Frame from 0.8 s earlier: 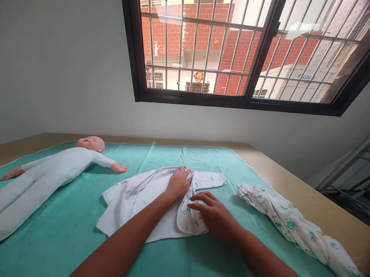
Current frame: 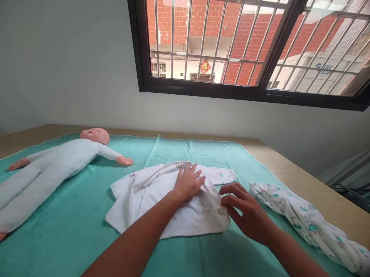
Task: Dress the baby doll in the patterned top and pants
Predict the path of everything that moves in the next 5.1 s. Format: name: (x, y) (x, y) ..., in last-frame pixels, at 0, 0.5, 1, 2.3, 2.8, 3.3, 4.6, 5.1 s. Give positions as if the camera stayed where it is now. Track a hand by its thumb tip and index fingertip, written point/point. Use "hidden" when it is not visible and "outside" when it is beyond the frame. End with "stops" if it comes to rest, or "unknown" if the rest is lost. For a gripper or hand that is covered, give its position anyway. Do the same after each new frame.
white patterned baby top: (168, 195) (169, 195) (168, 195) (175, 198) (176, 199) (175, 202) (181, 200) (180, 203)
left hand: (204, 178)/(203, 172) (206, 181)/(204, 172) (201, 177)/(201, 176) (178, 168)/(179, 164) (182, 170)/(182, 163) (185, 169)/(182, 162) (187, 171)/(190, 167) (195, 178)/(199, 177)
right hand: (227, 204)/(223, 210) (209, 234)/(196, 212) (220, 217)/(214, 216) (210, 211)/(203, 192) (186, 187)/(186, 172) (187, 179)/(188, 169) (201, 172)/(202, 174) (203, 171)/(203, 170)

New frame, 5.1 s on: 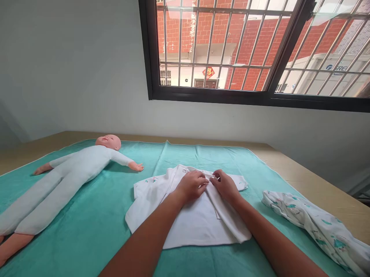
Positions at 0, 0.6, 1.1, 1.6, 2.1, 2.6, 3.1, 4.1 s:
white patterned baby top: (191, 210) (191, 208) (183, 207) (178, 208) (180, 209) (181, 214) (179, 203) (181, 211)
left hand: (205, 185)/(209, 184) (194, 177)/(197, 177) (146, 185)/(144, 185) (126, 172)/(127, 169) (151, 187)/(145, 184) (147, 188)/(151, 184) (148, 188)/(151, 182) (154, 193)/(155, 193)
right hand: (212, 178)/(213, 177) (198, 188)/(200, 176) (197, 189)/(198, 175) (178, 181)/(175, 170) (170, 192)/(161, 187) (163, 202)/(165, 211) (158, 248)/(143, 237) (164, 199)/(159, 198)

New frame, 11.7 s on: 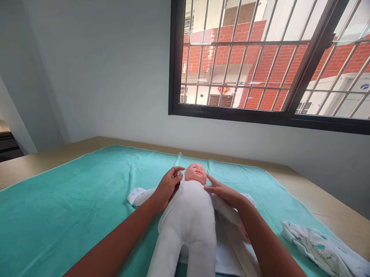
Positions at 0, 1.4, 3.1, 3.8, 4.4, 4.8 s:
white patterned baby top: (223, 235) (179, 198) (169, 215) (170, 213) (171, 212) (174, 218)
baby doll: (191, 215) (186, 214) (192, 224) (193, 220) (194, 217) (194, 217)
left hand: (184, 172)/(185, 168) (166, 223)/(157, 215) (149, 259)/(142, 274) unknown
right hand: (207, 187)/(205, 174) (200, 184)/(196, 177) stops

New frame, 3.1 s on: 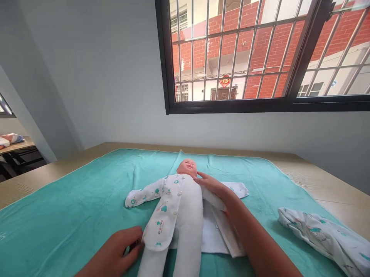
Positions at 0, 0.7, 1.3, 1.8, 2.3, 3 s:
white patterned baby top: (171, 208) (171, 206) (171, 204) (173, 209) (178, 213) (181, 196)
right hand: (197, 178)/(195, 172) (197, 179)/(194, 172) (196, 178)/(194, 172) (195, 178)/(193, 172) (200, 184)/(198, 183) (221, 189)/(219, 187)

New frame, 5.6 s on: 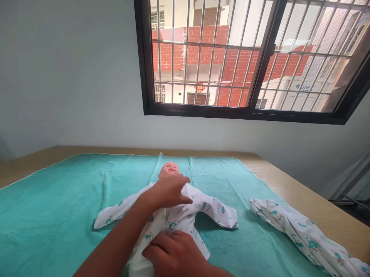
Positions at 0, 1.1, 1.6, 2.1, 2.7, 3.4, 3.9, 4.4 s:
white patterned baby top: (176, 218) (175, 217) (172, 211) (173, 211) (172, 210) (173, 217) stops
white patterned baby pants: (304, 235) (304, 235) (304, 235) (304, 235) (304, 235) (304, 235) (316, 245) (242, 232)
left hand: (190, 199)/(188, 187) (170, 196)/(184, 194) (157, 227)/(162, 204) (162, 233)/(170, 216) (157, 241)/(164, 234) (159, 241)/(169, 241) (160, 243)/(168, 245) (157, 244)/(164, 222)
right hand: (152, 260)/(146, 257) (144, 263)/(147, 269) unknown

